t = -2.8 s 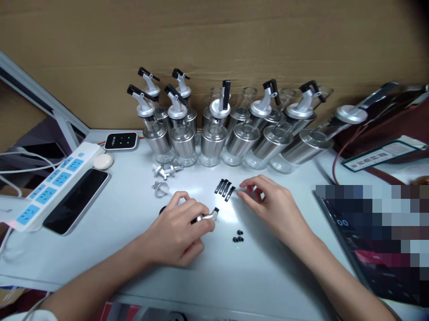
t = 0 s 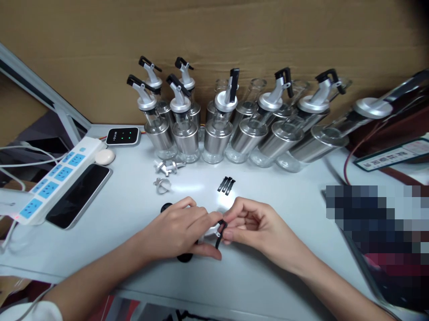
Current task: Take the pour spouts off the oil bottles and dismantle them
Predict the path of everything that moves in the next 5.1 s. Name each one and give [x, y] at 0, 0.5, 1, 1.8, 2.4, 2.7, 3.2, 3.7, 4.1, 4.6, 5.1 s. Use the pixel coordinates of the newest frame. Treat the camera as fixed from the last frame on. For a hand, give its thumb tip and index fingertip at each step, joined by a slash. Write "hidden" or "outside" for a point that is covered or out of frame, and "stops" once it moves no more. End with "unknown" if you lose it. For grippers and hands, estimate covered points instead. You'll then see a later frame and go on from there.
silver pour spout with black stopper: [212, 230] [212, 231] [213, 235] [210, 237] [211, 235] [211, 239] [210, 233] [210, 236] [220, 219] [228, 215] [239, 206]
black spout lever: [220, 235] [221, 235] [219, 238] [218, 235] [217, 238] [217, 242] [218, 234] [217, 238] [234, 227] [243, 220] [255, 213]
glass oil bottle with steel sleeve: [211, 111] [211, 111] [211, 111] [211, 111] [211, 111] [211, 111] [211, 111] [211, 111] [211, 111] [211, 111] [216, 65]
left hand: [226, 256]/[221, 220] [226, 261]/[214, 225] [226, 256]/[205, 236] [209, 240]/[209, 242] [216, 243]/[206, 238] [226, 264]/[209, 236] [220, 246]/[211, 238] [221, 253]/[210, 233] [211, 223]/[211, 206] [203, 67]/[226, 48] [225, 3]/outside
right hand: [219, 239]/[229, 224] [220, 238]/[231, 226] [218, 241]/[230, 230] [217, 236]/[212, 231] [217, 240]/[214, 229] [217, 239]/[215, 234] [217, 239]/[216, 231] [215, 233]/[221, 235] [237, 211]/[236, 218] [249, 204]/[244, 211] [268, 196]/[257, 205]

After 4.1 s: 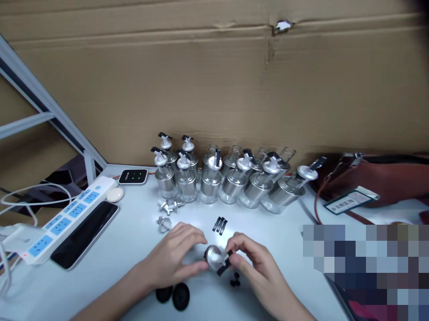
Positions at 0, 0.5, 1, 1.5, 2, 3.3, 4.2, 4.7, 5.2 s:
silver pour spout with black stopper: [214, 257] [220, 254] [228, 246] [257, 231] [223, 193] [202, 201] [203, 202] [211, 183] [211, 165]
black spout lever: [225, 265] [233, 262] [242, 254] [270, 229] [221, 175] [206, 192] [207, 194] [215, 174] [214, 158]
glass oil bottle with steel sleeve: [206, 160] [206, 160] [210, 139] [193, 191] [201, 212] [203, 222] [204, 223] [210, 200] [209, 186]
steel-sleeved oil bottle with spout: [210, 185] [210, 185] [210, 185] [210, 185] [210, 185] [210, 185] [210, 185] [211, 169] [211, 159]
left hand: [206, 261]/[207, 245] [201, 143]/[215, 134] [212, 123]/[212, 115] [201, 134]/[202, 129] [212, 201]/[211, 192] [214, 212]/[208, 186] [216, 213]/[211, 193] [214, 204]/[209, 175] [202, 195]/[206, 175]
right hand: [226, 249]/[227, 257] [234, 243]/[233, 251] [246, 237]/[242, 244] [283, 214]/[271, 226] [219, 163]/[241, 173] [212, 196]/[197, 193] [210, 198]/[201, 203] [217, 177]/[209, 176] [217, 187]/[209, 173]

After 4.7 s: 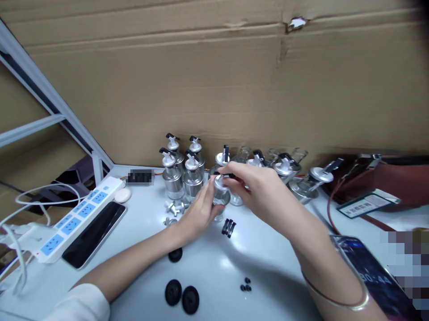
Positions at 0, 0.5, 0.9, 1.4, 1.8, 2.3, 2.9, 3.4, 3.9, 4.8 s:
silver pour spout with black stopper: [221, 185] [220, 166] [224, 165] stops
black spout lever: [225, 176] [223, 159] [227, 158] stops
glass oil bottle with steel sleeve: [219, 202] [216, 188] stops
steel-sleeved oil bottle with spout: [218, 170] [217, 160] stops
silver pour spout body: [171, 222] [171, 222] [171, 222] [171, 222] [171, 222] [174, 219] [175, 219] [176, 222] [192, 240] [202, 251]
left hand: [223, 206]/[218, 177] [209, 197]/[215, 176] [217, 201]/[223, 171] [192, 179]/[181, 138] [194, 178]/[175, 141] [179, 225]/[175, 219] [177, 230]/[176, 218] [179, 234]/[179, 220] [194, 263]/[191, 248] [203, 276]/[200, 257]
right hand: [227, 179]/[219, 178] [226, 188]/[218, 175] [231, 191]/[223, 171] [264, 174]/[249, 157] [261, 180]/[248, 169] [272, 246]/[266, 266] [288, 260]/[283, 278] [296, 260]/[290, 277] [289, 264]/[283, 285] [255, 278]/[247, 280]

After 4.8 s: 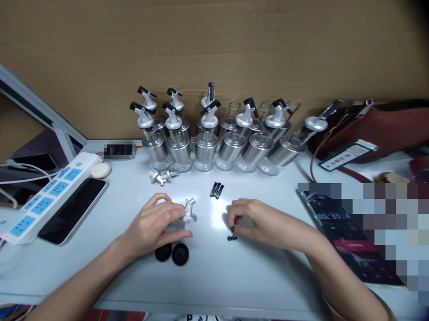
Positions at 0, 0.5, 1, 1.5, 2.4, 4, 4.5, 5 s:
silver pour spout body: [189, 212] [198, 215] stops
small black nozzle cap: [233, 228] [214, 203] [211, 208] stops
left hand: [190, 232]/[186, 216] [193, 233]/[197, 216] [197, 238]/[197, 222] [196, 238]/[198, 219] [195, 237]/[202, 213] [196, 235]/[198, 219] stops
right hand: [240, 229]/[233, 231] [218, 205]/[211, 204] [214, 210]/[208, 210] [212, 212]/[207, 212] [211, 210]/[196, 207] unknown

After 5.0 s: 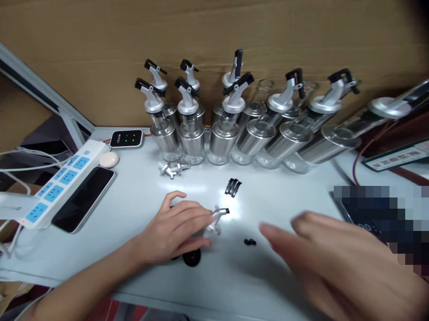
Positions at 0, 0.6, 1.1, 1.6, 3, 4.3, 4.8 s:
silver pour spout body: [215, 221] [234, 213] [234, 205] [236, 208] [215, 211] [210, 218] [207, 223]
black ribbed rubber stopper: [174, 211] [174, 211] [174, 211] [180, 215] [203, 215] [209, 234] [209, 240]
left hand: [210, 240]/[211, 222] [189, 227]/[190, 197] [173, 213]/[180, 207] [175, 211]/[177, 217] [188, 217]/[192, 221] [201, 242]/[215, 218] [205, 250]/[209, 229]
right hand: [259, 240]/[259, 239] [243, 197]/[242, 219] [246, 197]/[259, 226] [250, 198]/[253, 220] [227, 205]/[227, 219] [212, 250]/[207, 215] [219, 255]/[207, 223]

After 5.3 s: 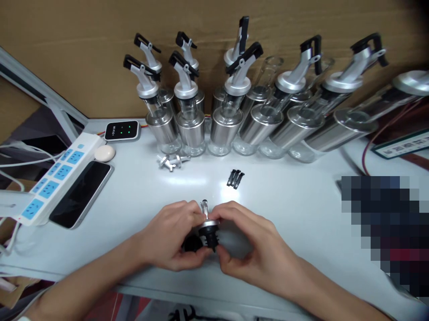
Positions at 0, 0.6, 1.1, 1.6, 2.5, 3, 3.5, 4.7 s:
silver pour spout body: [208, 220] [209, 226] [208, 224] [211, 216] [209, 224] [211, 227] [206, 233] [211, 216]
black ribbed rubber stopper: [210, 235] [210, 241] [209, 237] [211, 229] [210, 236] [212, 243] [209, 252] [213, 229]
left hand: [210, 245]/[210, 228] [205, 247]/[202, 238] [206, 242]/[205, 239] [207, 237]/[217, 217] [201, 243]/[199, 233] [202, 250]/[201, 241] [200, 251]/[197, 248] [215, 235]/[211, 219]
right hand: [224, 247]/[208, 224] [221, 249]/[205, 231] [220, 240]/[206, 229] [218, 237]/[212, 219] [224, 244]/[212, 230] [224, 251]/[206, 238] [224, 255]/[214, 261] [243, 219]/[224, 209]

